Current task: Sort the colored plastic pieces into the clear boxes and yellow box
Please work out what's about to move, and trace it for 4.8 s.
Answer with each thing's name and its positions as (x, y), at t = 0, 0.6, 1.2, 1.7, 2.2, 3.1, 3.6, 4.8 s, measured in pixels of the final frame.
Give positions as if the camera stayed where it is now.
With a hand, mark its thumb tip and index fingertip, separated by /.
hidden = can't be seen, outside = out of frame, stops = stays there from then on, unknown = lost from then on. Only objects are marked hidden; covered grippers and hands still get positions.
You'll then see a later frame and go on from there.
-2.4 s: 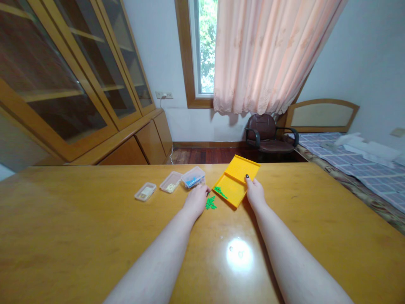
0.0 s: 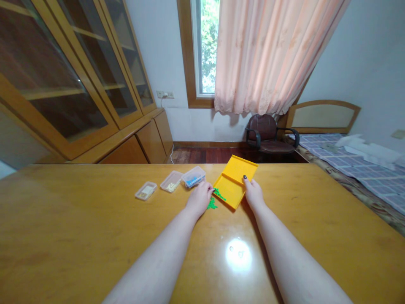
left hand: (212, 190)/(213, 191) (214, 198)/(212, 198) (213, 190)/(214, 190) (212, 193)/(215, 191) (211, 194)/(207, 195) (213, 191)/(211, 192) (204, 187)/(205, 187) (213, 189)/(212, 189)

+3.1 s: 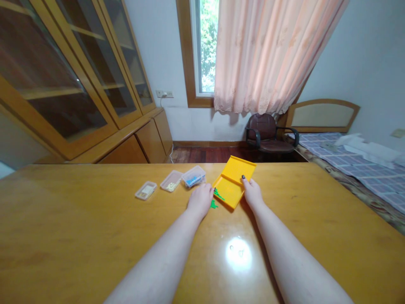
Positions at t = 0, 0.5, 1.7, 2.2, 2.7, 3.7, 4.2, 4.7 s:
left hand: (213, 190)/(211, 192) (204, 186)/(205, 187) (213, 189)/(212, 188) (203, 189)/(199, 193) (212, 195)/(210, 199) (215, 197)/(211, 198) (213, 195)/(210, 198) (213, 192)/(211, 195)

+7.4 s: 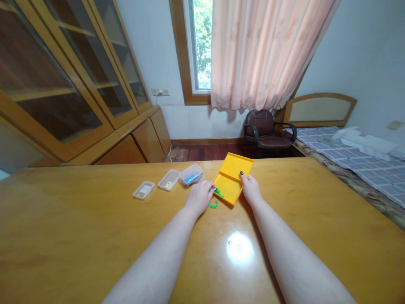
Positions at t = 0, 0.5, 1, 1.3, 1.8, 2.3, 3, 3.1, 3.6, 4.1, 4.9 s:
left hand: (214, 190)/(215, 189) (215, 202)/(218, 201) (216, 204)/(217, 203) (215, 195)/(216, 195) (217, 199)/(215, 200) (219, 202)/(217, 201) (217, 202)/(216, 200) (218, 198)/(217, 198) (212, 193)/(212, 193) (213, 209)/(214, 204) (214, 202)/(213, 203)

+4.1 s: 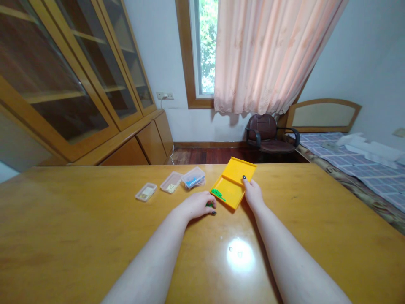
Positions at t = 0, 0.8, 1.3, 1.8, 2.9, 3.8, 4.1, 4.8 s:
left hand: (214, 213)/(215, 208) (216, 206)/(214, 207) (221, 205)/(219, 207) (223, 255)/(219, 240) (205, 192)/(207, 193) (212, 201)/(212, 201) (209, 190)/(211, 191) (208, 194)/(210, 195)

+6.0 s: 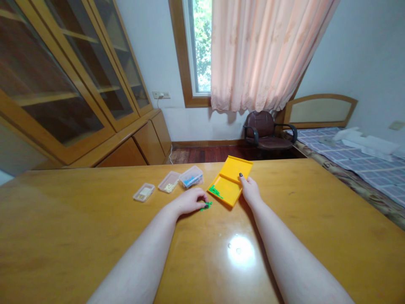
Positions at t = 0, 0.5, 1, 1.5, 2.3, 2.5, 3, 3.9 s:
left hand: (205, 205)/(207, 203) (206, 198)/(207, 198) (207, 190)/(209, 186) (208, 200)/(201, 203) (205, 194)/(199, 197) (205, 196)/(201, 199) (204, 188)/(203, 190) (196, 201)/(204, 197)

